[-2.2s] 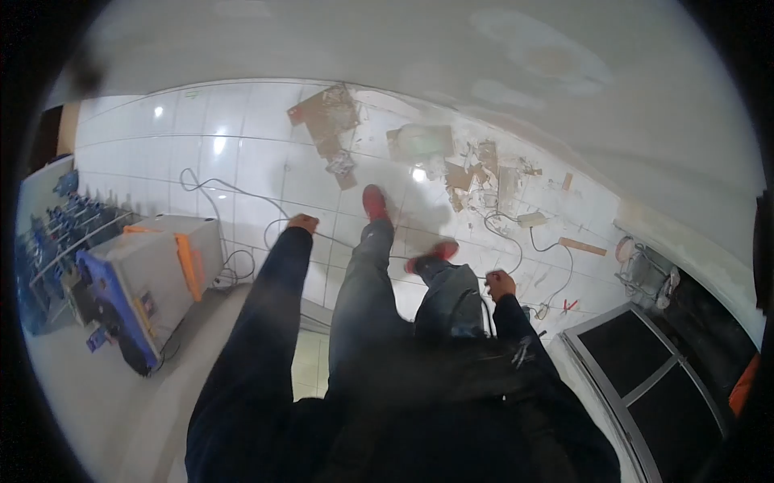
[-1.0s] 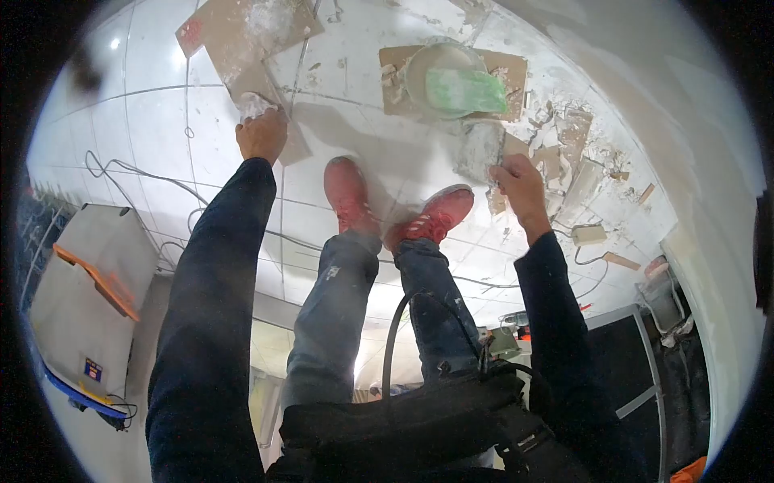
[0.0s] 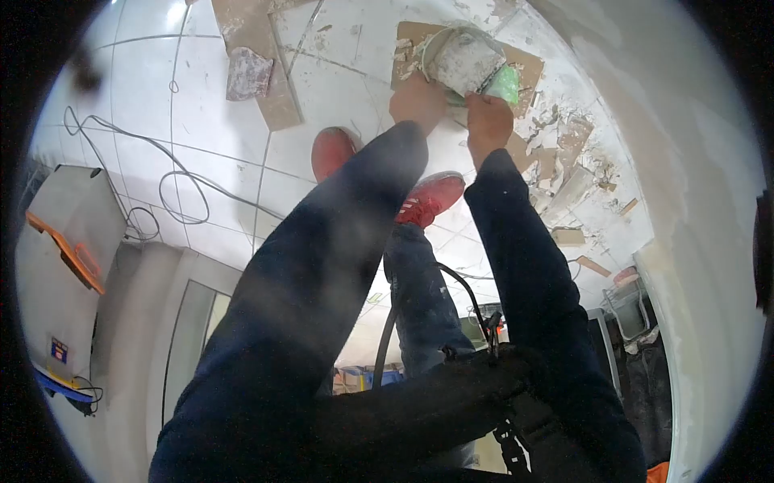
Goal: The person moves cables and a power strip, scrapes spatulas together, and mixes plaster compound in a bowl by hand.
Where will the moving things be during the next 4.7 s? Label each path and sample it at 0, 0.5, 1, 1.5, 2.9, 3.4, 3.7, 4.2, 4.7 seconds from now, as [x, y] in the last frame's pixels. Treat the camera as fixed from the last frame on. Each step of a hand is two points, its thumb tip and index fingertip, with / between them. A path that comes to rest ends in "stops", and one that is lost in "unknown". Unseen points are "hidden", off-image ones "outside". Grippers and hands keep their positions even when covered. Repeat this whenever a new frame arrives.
green plaster bowl: [460, 66] [451, 124] [440, 133] [431, 138] [332, 118] [276, 130] [254, 150] [244, 159] [265, 140]
gray metal plaster scraper: [466, 60] [525, 135] [465, 86] [439, 96] [484, 67] [275, 131] [249, 151] [238, 159] hidden
reddish plaster-stained scraper: [248, 75] [248, 75] [248, 75] [248, 75] [248, 75] [248, 75] [242, 79] [261, 70] [273, 134]
green plastic scraper: [503, 85] hidden hidden hidden [348, 115] [293, 113] [264, 136] [247, 140] hidden
left hand: [436, 83]/[423, 89] [421, 123]/[414, 120] [416, 127]/[418, 116] [407, 130]/[408, 122] [288, 141]/[288, 146] [253, 164]/[257, 169] [238, 181]/[241, 186] [233, 189]/[236, 194] [249, 174]/[251, 178]
right hand: [468, 97]/[478, 101] [544, 166]/[546, 156] [509, 108]/[500, 92] [484, 107]/[476, 94] [506, 92]/[503, 95] [283, 122]/[285, 108] [251, 77]/[255, 62] [260, 85]/[278, 65] [283, 141]/[290, 130]

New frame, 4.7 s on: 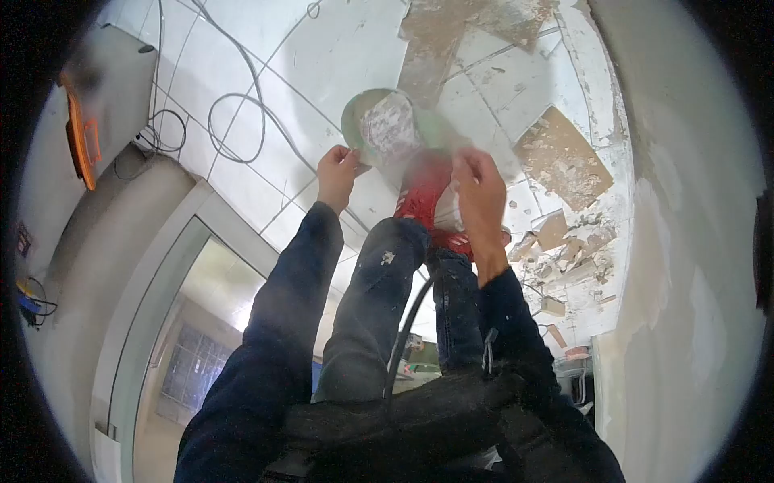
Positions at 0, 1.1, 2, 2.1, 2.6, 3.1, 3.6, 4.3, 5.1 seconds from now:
green plaster bowl: [380, 126] [431, 286] [419, 317] stops
reddish plaster-stained scraper: [391, 124] [433, 292] [419, 323] stops
white power strip with gray cable: [553, 307] [553, 307] [553, 307] [553, 307] [496, 352] [438, 416] [437, 404] [432, 425] [410, 423]
drill cord with black plug: hidden [546, 320] [546, 320] [546, 320] [514, 339] [473, 359] [423, 380] [410, 411] [423, 357]
left hand: [355, 151]/[354, 156] [393, 306]/[395, 290] [447, 333]/[450, 324] [488, 310]/[498, 301] [479, 350]/[479, 346] [420, 407]/[421, 405] [427, 397]/[425, 388] [424, 413]/[422, 402] [403, 417]/[410, 410]
right hand: [457, 164]/[461, 155] [426, 314]/[427, 306] [408, 315]/[409, 311] [407, 317]/[408, 313] [450, 356]/[452, 349] [428, 356]/[420, 350] [420, 394]/[419, 387] [413, 427]/[410, 420] [423, 384]/[428, 384]

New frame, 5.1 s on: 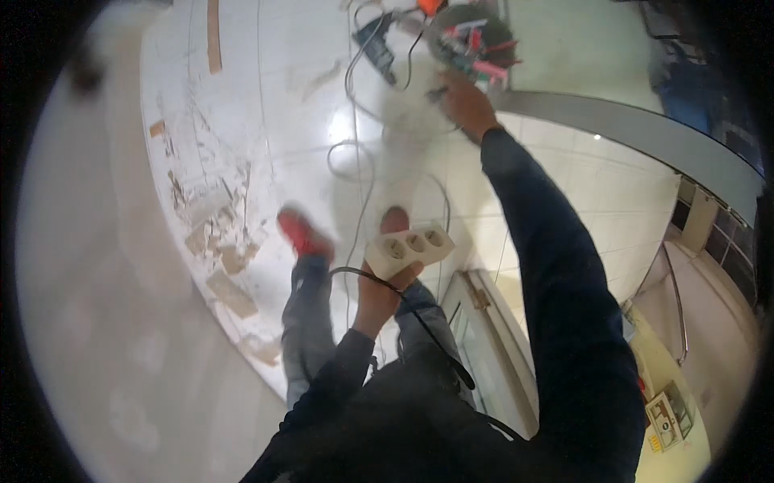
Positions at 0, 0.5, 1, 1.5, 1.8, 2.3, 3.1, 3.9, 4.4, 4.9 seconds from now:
white power strip with gray cable: [409, 249] [344, 243] [351, 209] [399, 87] [392, 92] stops
drill cord with black plug: [435, 94] [419, 74] [419, 74] [419, 74] [419, 74] hidden hidden hidden hidden hidden
left hand: [414, 262]/[398, 242] [342, 243]/[331, 240] [355, 197]/[346, 192] [353, 182]/[340, 166] [290, 331]/[286, 308] [153, 457]/[135, 448] unknown
right hand: [447, 89]/[440, 76] [409, 182]/[407, 191] [445, 150]/[445, 151] [466, 177]/[465, 174] [426, 321]/[426, 312] [437, 318]/[431, 298] [505, 295]/[502, 292] [398, 121]/[402, 118] outside outside

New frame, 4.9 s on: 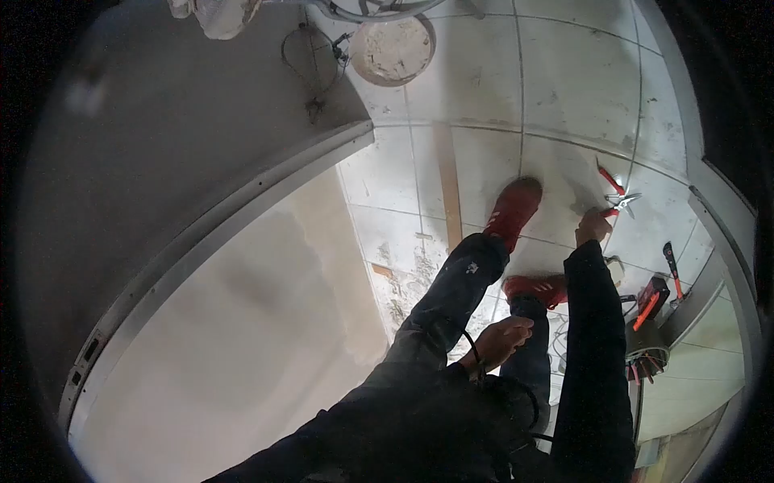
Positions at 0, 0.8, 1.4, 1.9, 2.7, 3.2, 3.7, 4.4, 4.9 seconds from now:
red-handled tin snips: [617, 196] [559, 309] [562, 353] [557, 368] [639, 360] hidden hidden hidden hidden
left hand: [526, 330]/[531, 326] [521, 313]/[517, 293] [539, 363]/[540, 349] [549, 393]/[538, 387] [451, 370]/[457, 355] [411, 415]/[411, 386] [405, 412]/[402, 379] [459, 430]/[467, 406] [555, 481]/[563, 468]
right hand: [587, 219]/[593, 217] [558, 351]/[554, 336] [583, 360]/[576, 341] [595, 355]/[578, 359] [621, 373]/[622, 365] [532, 423]/[545, 403] [545, 402]/[568, 368] [630, 275]/[623, 221] [291, 375]/[302, 348]

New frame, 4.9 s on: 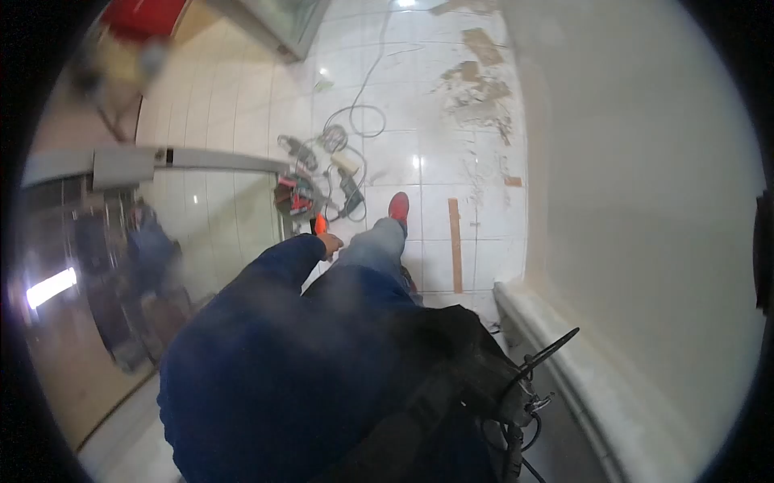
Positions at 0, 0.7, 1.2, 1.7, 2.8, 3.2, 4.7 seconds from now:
green plaster bowl: [334, 138] [334, 138] [334, 138] [334, 138] [363, 107] [290, 57] outside
reddish plaster-stained scraper: hidden hidden hidden [338, 138] [361, 107] [280, 54] outside
green plastic scraper: hidden hidden hidden hidden [359, 112] [280, 60] outside
left hand: [338, 252]/[340, 252] [349, 230]/[353, 229] [374, 173]/[371, 192] [387, 157]/[380, 168] [385, 144]/[380, 156] [291, 73]/[299, 76] outside
right hand: [485, 319]/[485, 314] [493, 167]/[493, 166] [405, 65]/[405, 67] [347, 124]/[350, 123] [376, 98]/[381, 98] [316, 44]/[322, 45] outside

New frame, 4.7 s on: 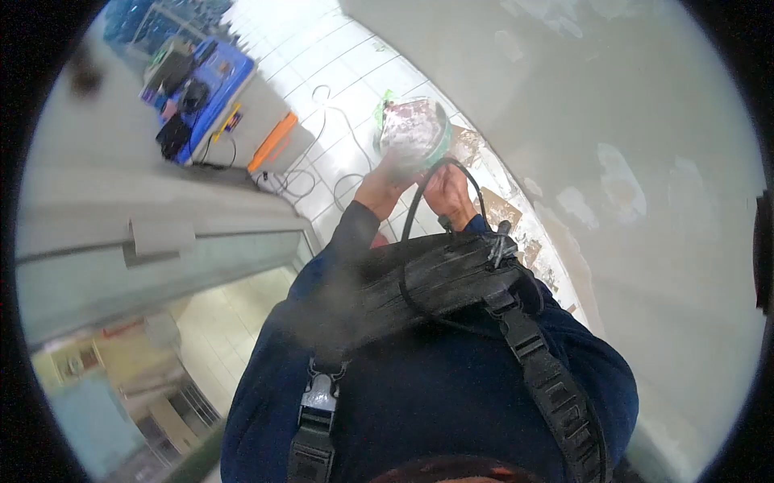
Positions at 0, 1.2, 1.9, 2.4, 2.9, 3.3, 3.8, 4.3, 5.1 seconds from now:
green plaster bowl: [416, 135] [377, 136] [432, 147] [423, 147] stops
gray metal plaster scraper: hidden hidden hidden hidden [422, 151] [428, 137] [433, 138] [445, 169] [444, 169]
reddish plaster-stained scraper: [409, 127] [380, 136] [430, 146] [436, 141] [436, 161] stops
green plastic scraper: [386, 106] [389, 120] [440, 148] [434, 142] [423, 150] [423, 150] [423, 150] [424, 133] [405, 122]
left hand: [386, 144]/[407, 150] [364, 138]/[368, 140] [421, 147]/[421, 148] [415, 144]/[412, 141] [427, 146]/[432, 145] [428, 130]/[429, 130] [433, 135]/[436, 137] [430, 130]/[431, 129] [410, 148]/[408, 150]
right hand: [444, 146]/[424, 140] [426, 249]/[431, 248] [432, 154]/[439, 151] [444, 149]/[447, 149] [441, 171]/[444, 173] [448, 168]/[455, 166] [433, 141]/[437, 138] [446, 168]/[449, 172] [446, 168]/[446, 172]

